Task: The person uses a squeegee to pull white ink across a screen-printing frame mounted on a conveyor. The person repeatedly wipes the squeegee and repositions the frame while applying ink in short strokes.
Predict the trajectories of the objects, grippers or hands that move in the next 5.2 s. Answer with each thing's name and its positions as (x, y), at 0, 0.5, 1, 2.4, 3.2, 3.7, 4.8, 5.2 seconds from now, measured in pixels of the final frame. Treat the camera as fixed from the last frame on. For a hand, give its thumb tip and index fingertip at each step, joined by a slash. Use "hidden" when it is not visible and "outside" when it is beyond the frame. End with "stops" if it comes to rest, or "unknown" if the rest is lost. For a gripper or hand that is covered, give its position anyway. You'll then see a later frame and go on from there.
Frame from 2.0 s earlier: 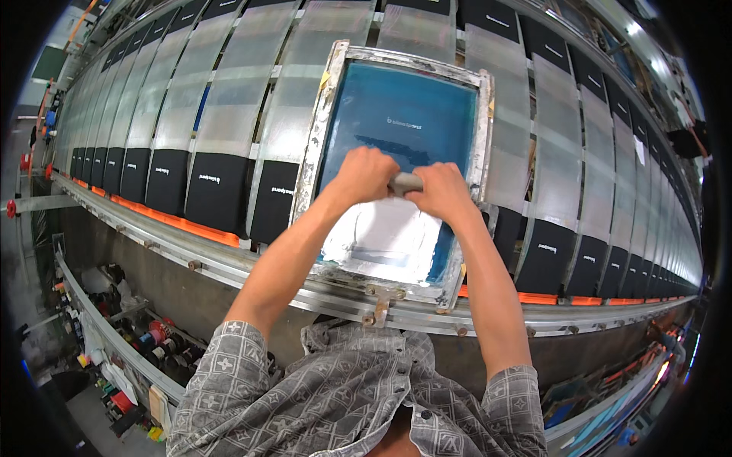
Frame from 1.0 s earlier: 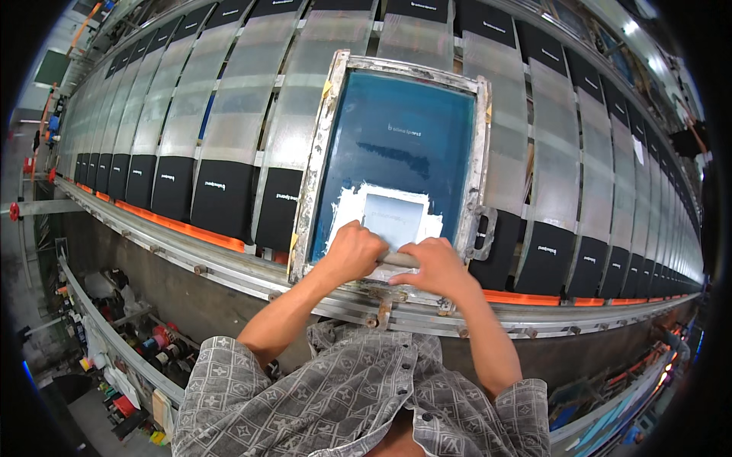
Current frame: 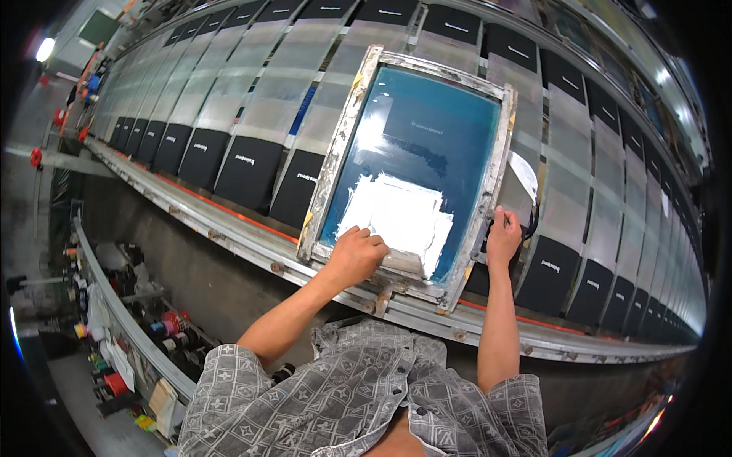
wooden-handled squeegee: (396, 262) (415, 191) (397, 256) (373, 265) (328, 190) (320, 216) (337, 162) (288, 221)
metal screen-printing frame with blue mesh: (409, 176) (411, 176) (411, 176) (397, 175) (333, 151) (332, 150) (342, 155) (316, 146)
left hand: (374, 256)/(379, 253) (402, 196)/(399, 185) (385, 254)/(381, 250) (353, 263)/(366, 255) (314, 194)/(314, 184) (310, 216)/(308, 211) (322, 168)/(323, 160) (273, 222)/(282, 210)
right hand: (499, 206)/(497, 214) (438, 184)/(446, 183) (402, 262)/(410, 253) (490, 202)/(486, 212) (390, 162)/(402, 166) (326, 221)/(333, 214) (425, 183)/(433, 189) (400, 166)/(402, 176)

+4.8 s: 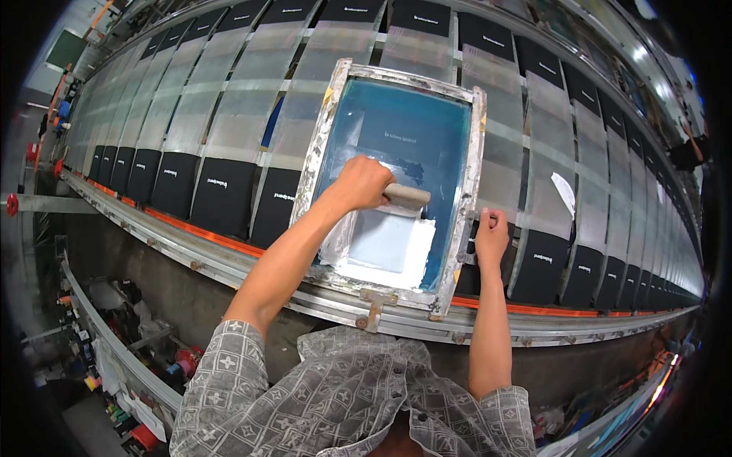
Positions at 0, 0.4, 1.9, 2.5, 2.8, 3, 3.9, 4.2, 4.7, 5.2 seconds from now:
wooden-handled squeegee: (400, 197) (354, 266) (309, 209) (299, 244) (316, 177) (300, 224) (235, 205) (245, 153) (241, 190) (240, 204)
metal screen-printing frame with blue mesh: (393, 184) (367, 176) (302, 163) (302, 163) (322, 169) (319, 169) (251, 157) stops
left hand: (383, 204)/(384, 194) (333, 268)/(346, 256) (298, 213)/(297, 203) (290, 243)/(289, 237) (299, 183)/(304, 176) (283, 225)/(295, 216) (226, 209)/(227, 199) (238, 165)/(239, 154) (232, 195)/(231, 186) (233, 208)/(231, 201)
right hand: (483, 211)/(487, 214) (464, 197)/(463, 206) (319, 219)/(323, 209) (311, 242)/(319, 234) (410, 186)/(414, 193) (411, 180)/(410, 189) (295, 159)/(308, 157) (247, 165)/(258, 157) (248, 196)/(252, 188) (247, 209)/(249, 202)

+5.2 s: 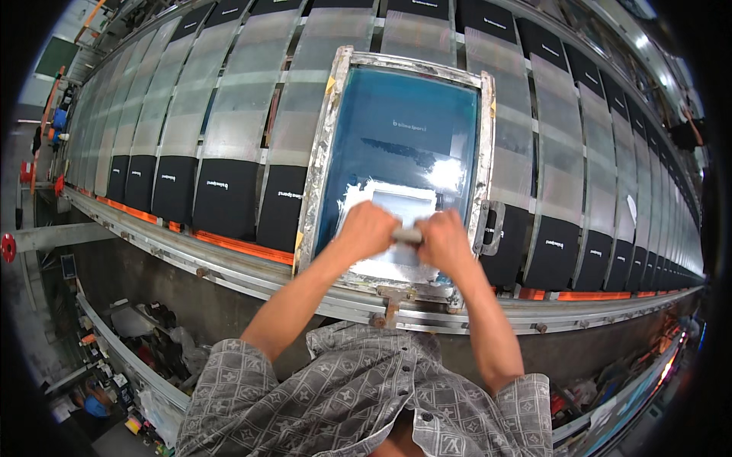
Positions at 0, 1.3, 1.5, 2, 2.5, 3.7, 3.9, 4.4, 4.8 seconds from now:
wooden-handled squeegee: (405, 235) (310, 243) (309, 228) (315, 208) (320, 158) (257, 244) (228, 223) (236, 167) (239, 214)
metal screen-printing frame with blue mesh: (399, 174) (319, 160) (313, 161) (311, 159) (311, 159) (280, 154) (250, 149) (236, 153) (236, 153)
left hand: (391, 240)/(388, 231) (293, 245)/(297, 237) (298, 233)/(297, 219) (306, 218)/(304, 206) (309, 173)/(309, 159) (241, 244)/(251, 236) (212, 221)/(217, 218) (231, 177)/(231, 166) (232, 222)/(230, 213)
right hand: (418, 242)/(423, 233) (415, 172)/(418, 181) (392, 166)/(407, 166) (329, 217)/(330, 206) (331, 172)/(336, 164) (371, 167)/(370, 178) (325, 157)/(326, 169) (241, 160)/(261, 157) (248, 222)/(249, 212)

